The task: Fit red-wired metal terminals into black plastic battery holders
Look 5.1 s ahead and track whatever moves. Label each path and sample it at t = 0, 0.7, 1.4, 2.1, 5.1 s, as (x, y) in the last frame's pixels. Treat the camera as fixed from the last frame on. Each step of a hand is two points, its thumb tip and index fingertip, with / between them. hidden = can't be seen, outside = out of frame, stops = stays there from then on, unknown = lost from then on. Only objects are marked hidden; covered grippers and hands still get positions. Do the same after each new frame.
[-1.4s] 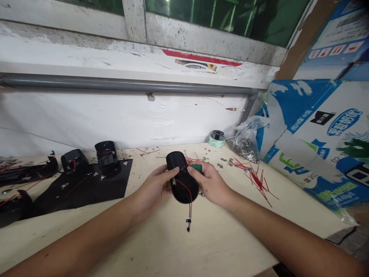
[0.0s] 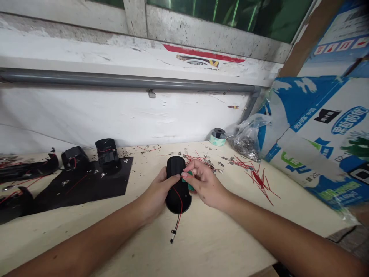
black plastic battery holder: (107, 155) (107, 155) (107, 155) (107, 155) (132, 141)
left hand: (184, 174)/(182, 168) (183, 175)/(184, 169) (183, 175)/(183, 170) (184, 176)/(185, 171) (133, 153)/(130, 137)

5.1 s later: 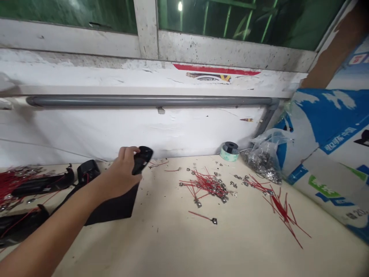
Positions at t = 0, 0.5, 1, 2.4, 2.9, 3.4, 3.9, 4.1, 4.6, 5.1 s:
black plastic battery holder: (140, 160) (169, 193) (182, 207) (175, 236) (170, 239) (169, 241) (169, 241) (169, 241) (169, 241) (173, 234)
small green-handled tool: hidden (207, 208) (204, 201) (192, 199) (189, 203) (189, 206) (187, 205) (188, 206) (194, 198) (193, 220)
left hand: (142, 171)/(139, 154) (175, 212)/(161, 185) (179, 230)/(180, 205) (182, 213)/(185, 220) (180, 213)/(183, 220) (180, 215)/(184, 223) (180, 217)/(183, 226) (180, 218)/(182, 228) (178, 214)/(181, 222) (175, 207)/(180, 209)

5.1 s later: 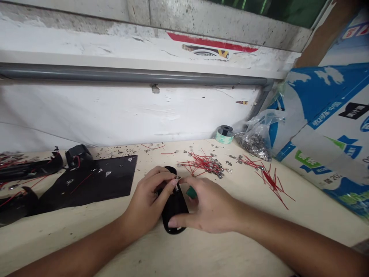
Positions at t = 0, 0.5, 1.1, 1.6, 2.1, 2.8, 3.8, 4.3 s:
black plastic battery holder: (174, 203) (176, 197) (172, 191) (175, 185) (178, 184) (175, 177) (181, 177) (186, 183)
small green-handled tool: (191, 192) (191, 192) (191, 191) hidden hidden hidden (204, 178) (203, 185)
red-wired metal terminal: (176, 180) (174, 177) (173, 173) (172, 172) hidden hidden hidden hidden
left hand: (174, 181)/(179, 183) (174, 183)/(179, 183) (172, 174)/(175, 177) (171, 173)/(173, 174) (176, 181)/(179, 171) (166, 179)/(167, 152) (176, 174)/(184, 163) (183, 179)/(183, 163)
right hand: (171, 224)/(176, 190) (173, 231)/(178, 193) (174, 220)/(179, 193) (180, 209)/(174, 185) (187, 208)/(171, 177) (184, 205)/(171, 173) (194, 168)/(195, 173) (194, 160)/(187, 189)

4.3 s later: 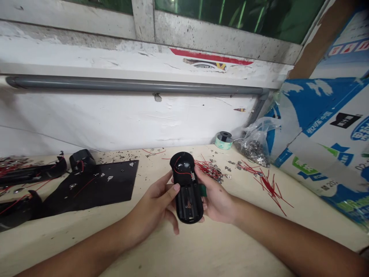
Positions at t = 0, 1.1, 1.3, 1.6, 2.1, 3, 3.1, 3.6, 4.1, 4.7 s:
black plastic battery holder: (186, 188) (188, 191) (190, 195) (189, 194) (188, 193) (189, 195) (189, 195) (187, 198) (190, 197) (188, 179)
left hand: (183, 184)/(183, 169) (183, 189)/(192, 181) (182, 188)/(191, 182) (180, 193)/(193, 189) (180, 191)/(191, 190) (179, 193)/(187, 194) (180, 192)/(187, 194) (179, 195)/(184, 197) (187, 192)/(190, 176) (177, 167)/(178, 171)
right hand: (194, 165)/(187, 194) (191, 166)/(178, 183) (189, 168)/(177, 182) (189, 167)/(177, 182) (191, 168)/(177, 176) (190, 172)/(181, 184) (189, 172)/(180, 184) (187, 174)/(177, 185) (191, 168)/(179, 186) (203, 155)/(190, 173)

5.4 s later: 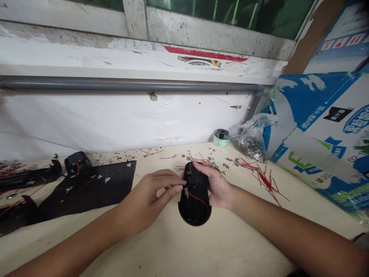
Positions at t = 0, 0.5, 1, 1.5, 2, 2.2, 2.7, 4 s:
black plastic battery holder: (194, 194) (187, 206) (186, 205) (187, 203) (185, 206) (184, 205) (186, 204) (183, 209)
red-wired metal terminal: (187, 191) (182, 203) (179, 202) (180, 201) (179, 205) (178, 202) (179, 202) (179, 207)
left hand: (182, 184)/(189, 192) (182, 207)/(182, 199) (179, 205)/(184, 208) (179, 201)/(185, 209) (178, 207)/(189, 211) (178, 206)/(188, 209) (180, 204)/(188, 208) (176, 195)/(182, 193)
right hand: (193, 160)/(184, 176) (184, 171)/(179, 185) (183, 172)/(181, 186) (185, 169)/(178, 185) (183, 172)/(182, 188) (184, 171)/(182, 188) (187, 169)/(180, 188) (182, 175)/(182, 187)

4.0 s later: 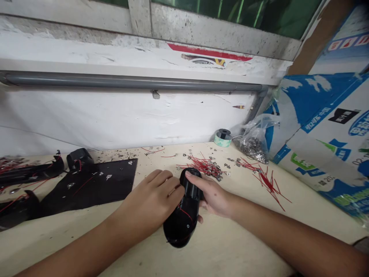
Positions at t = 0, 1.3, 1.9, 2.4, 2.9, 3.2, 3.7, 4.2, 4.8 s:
red-wired metal terminal: (180, 206) (179, 198) (180, 201) (181, 205) (181, 206) (180, 206) (180, 204) (181, 202) (180, 206)
left hand: (177, 194)/(184, 192) (179, 190)/(185, 194) (177, 191)/(185, 200) (180, 190)/(188, 197) (179, 194)/(187, 202) (173, 196)/(187, 201) (176, 201)/(185, 205) (182, 192)/(189, 198) (173, 196)/(185, 202)

